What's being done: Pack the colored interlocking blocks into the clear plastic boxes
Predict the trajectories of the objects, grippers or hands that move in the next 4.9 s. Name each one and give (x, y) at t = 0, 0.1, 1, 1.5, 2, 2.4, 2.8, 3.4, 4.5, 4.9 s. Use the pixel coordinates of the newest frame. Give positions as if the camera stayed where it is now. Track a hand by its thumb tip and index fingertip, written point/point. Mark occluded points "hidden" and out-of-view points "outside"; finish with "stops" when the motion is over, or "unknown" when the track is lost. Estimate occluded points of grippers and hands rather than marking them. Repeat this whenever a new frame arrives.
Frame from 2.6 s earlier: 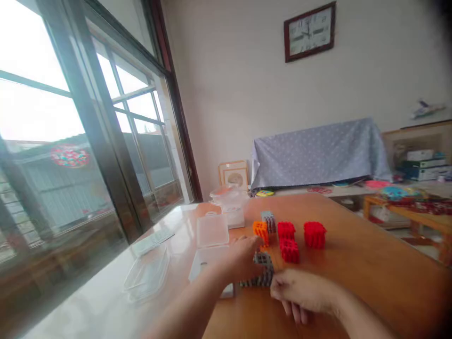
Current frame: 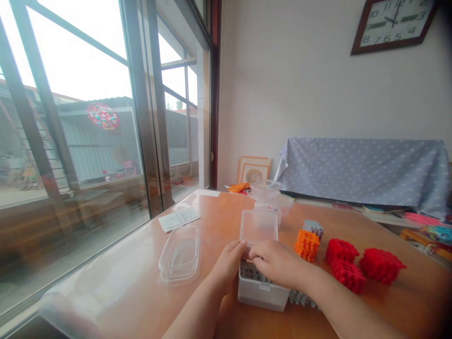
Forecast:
gray interlocking block: hidden hidden (299, 275) (300, 271) (252, 271) (248, 276) (246, 276) (249, 273) hidden hidden
gray interlocking block: hidden hidden hidden hidden hidden hidden hidden (321, 279) (252, 272) (249, 276)
left hand: (251, 243)/(249, 254) (250, 242)/(249, 254) (247, 241)/(251, 255) (244, 236)/(251, 254) (242, 235)/(256, 253) (244, 237)/(257, 256) (244, 237)/(255, 250) (245, 236)/(252, 255) (244, 237)/(256, 253) (241, 236)/(256, 257)
right hand: (258, 264)/(254, 270) (256, 266)/(252, 272) (306, 282)/(294, 253) (311, 287)/(299, 263) (260, 288)/(260, 272) (254, 269)/(251, 266) (251, 270)/(249, 278) (335, 289)/(315, 258) (261, 284)/(256, 269) (256, 275)/(253, 273)

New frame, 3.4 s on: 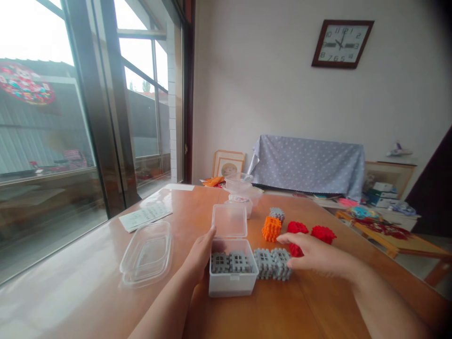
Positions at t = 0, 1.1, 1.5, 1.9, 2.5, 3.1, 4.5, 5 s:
gray interlocking block: (280, 256) (223, 260) (220, 264) (219, 266) (220, 262) (220, 262) hidden hidden
gray interlocking block: hidden hidden hidden hidden (279, 258) (281, 256) (218, 262) (219, 260)
right hand: (290, 262)/(277, 240) (232, 269)/(227, 257) (227, 262)/(224, 261) (221, 259)/(217, 267) (280, 261)/(270, 240) (289, 265)/(279, 248) (221, 256)/(209, 253) (276, 261)/(268, 240)

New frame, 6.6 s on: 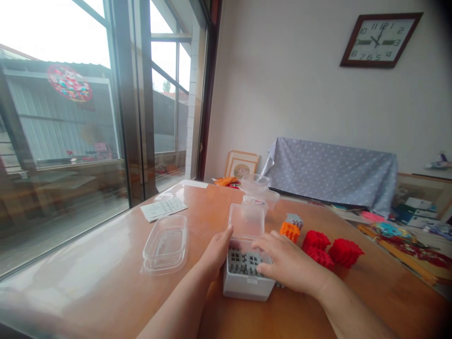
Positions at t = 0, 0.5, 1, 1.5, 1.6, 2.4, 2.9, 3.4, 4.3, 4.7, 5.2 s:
gray interlocking block: hidden hidden (299, 271) (306, 265) (300, 259) (239, 258) stops
gray interlocking block: hidden hidden hidden hidden hidden hidden hidden (283, 264) (256, 260) stops
right hand: (263, 267)/(253, 253) (259, 258)/(253, 264) (308, 279)/(294, 253) (313, 277)/(305, 261) (306, 271)/(298, 252) (241, 264)/(238, 259) (257, 248)/(249, 242) (291, 275)/(278, 253) (261, 261)/(255, 254) (268, 252)/(257, 245) (311, 288)/(296, 261)

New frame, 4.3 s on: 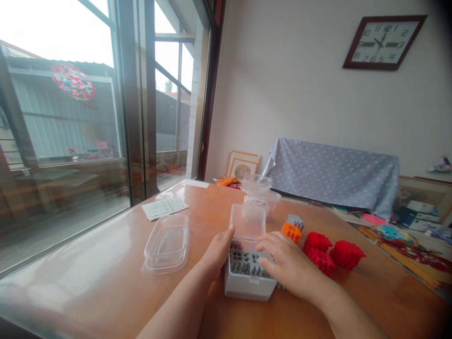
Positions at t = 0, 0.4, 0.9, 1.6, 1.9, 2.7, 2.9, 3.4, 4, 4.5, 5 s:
gray interlocking block: hidden hidden (300, 274) (300, 274) (302, 273) (241, 257) stops
gray interlocking block: hidden hidden hidden hidden hidden hidden hidden hidden (284, 267) (259, 252) (256, 258)
right hand: (263, 261)/(256, 255) (269, 253)/(259, 245) (313, 290)/(298, 262) (314, 287)/(300, 262) (314, 286)/(300, 266) (244, 268)/(239, 251) (245, 259)/(237, 252) (263, 250)/(255, 241) (292, 278)/(281, 255) (271, 263)/(264, 246) (263, 262)/(254, 258)

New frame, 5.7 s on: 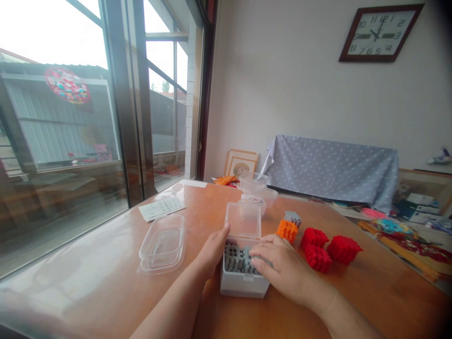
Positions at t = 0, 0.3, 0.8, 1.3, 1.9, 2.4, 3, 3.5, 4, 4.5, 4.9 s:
gray interlocking block: hidden hidden (277, 267) (277, 267) (276, 268) (285, 289) stops
left hand: (228, 223)/(240, 243) (231, 224)/(238, 245) (231, 225)/(239, 242) (234, 226)/(242, 243) (235, 228)/(242, 242) (235, 231)/(243, 245) (236, 231)/(243, 246) (236, 231)/(242, 245) (235, 227)/(241, 243) (236, 226)/(241, 238) (238, 219)/(228, 221)
right hand: (255, 262)/(250, 260) (249, 269)/(248, 271) (288, 241)/(282, 244) (288, 249)/(280, 255) (274, 256)/(273, 263) (281, 276)/(282, 280) (282, 273)/(280, 275) (300, 257)/(291, 257) (310, 255)/(303, 261) (310, 253)/(303, 262) (316, 248)/(306, 260)

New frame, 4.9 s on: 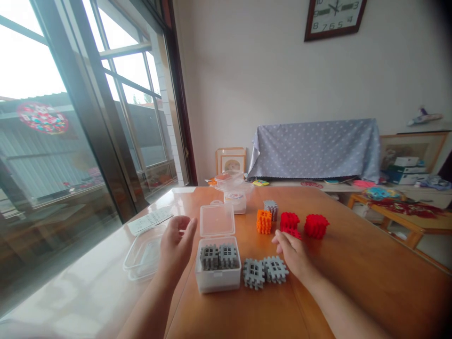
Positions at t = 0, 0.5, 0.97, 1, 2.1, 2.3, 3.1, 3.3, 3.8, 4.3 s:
gray interlocking block: (275, 268) (275, 268) (275, 268) (275, 268) (275, 268) (275, 268) (279, 267) (287, 267) (267, 262) (217, 234)
left hand: (199, 222)/(194, 225) (258, 288)/(264, 259) (258, 284)/(264, 264) (258, 284)/(265, 264) (227, 259)/(229, 259) (226, 257)/(230, 260) (252, 260)/(256, 261) (255, 259)/(258, 262) (266, 262)/(265, 256) (216, 230)/(212, 230)
right hand: (279, 233)/(275, 245) (278, 233)/(276, 247) (277, 235)/(276, 247) (277, 235)/(277, 247) (277, 235)/(275, 245) (278, 234)/(276, 246) (290, 288)/(278, 262) (296, 286)/(288, 269) (267, 281)/(265, 260) (270, 253)/(266, 240)

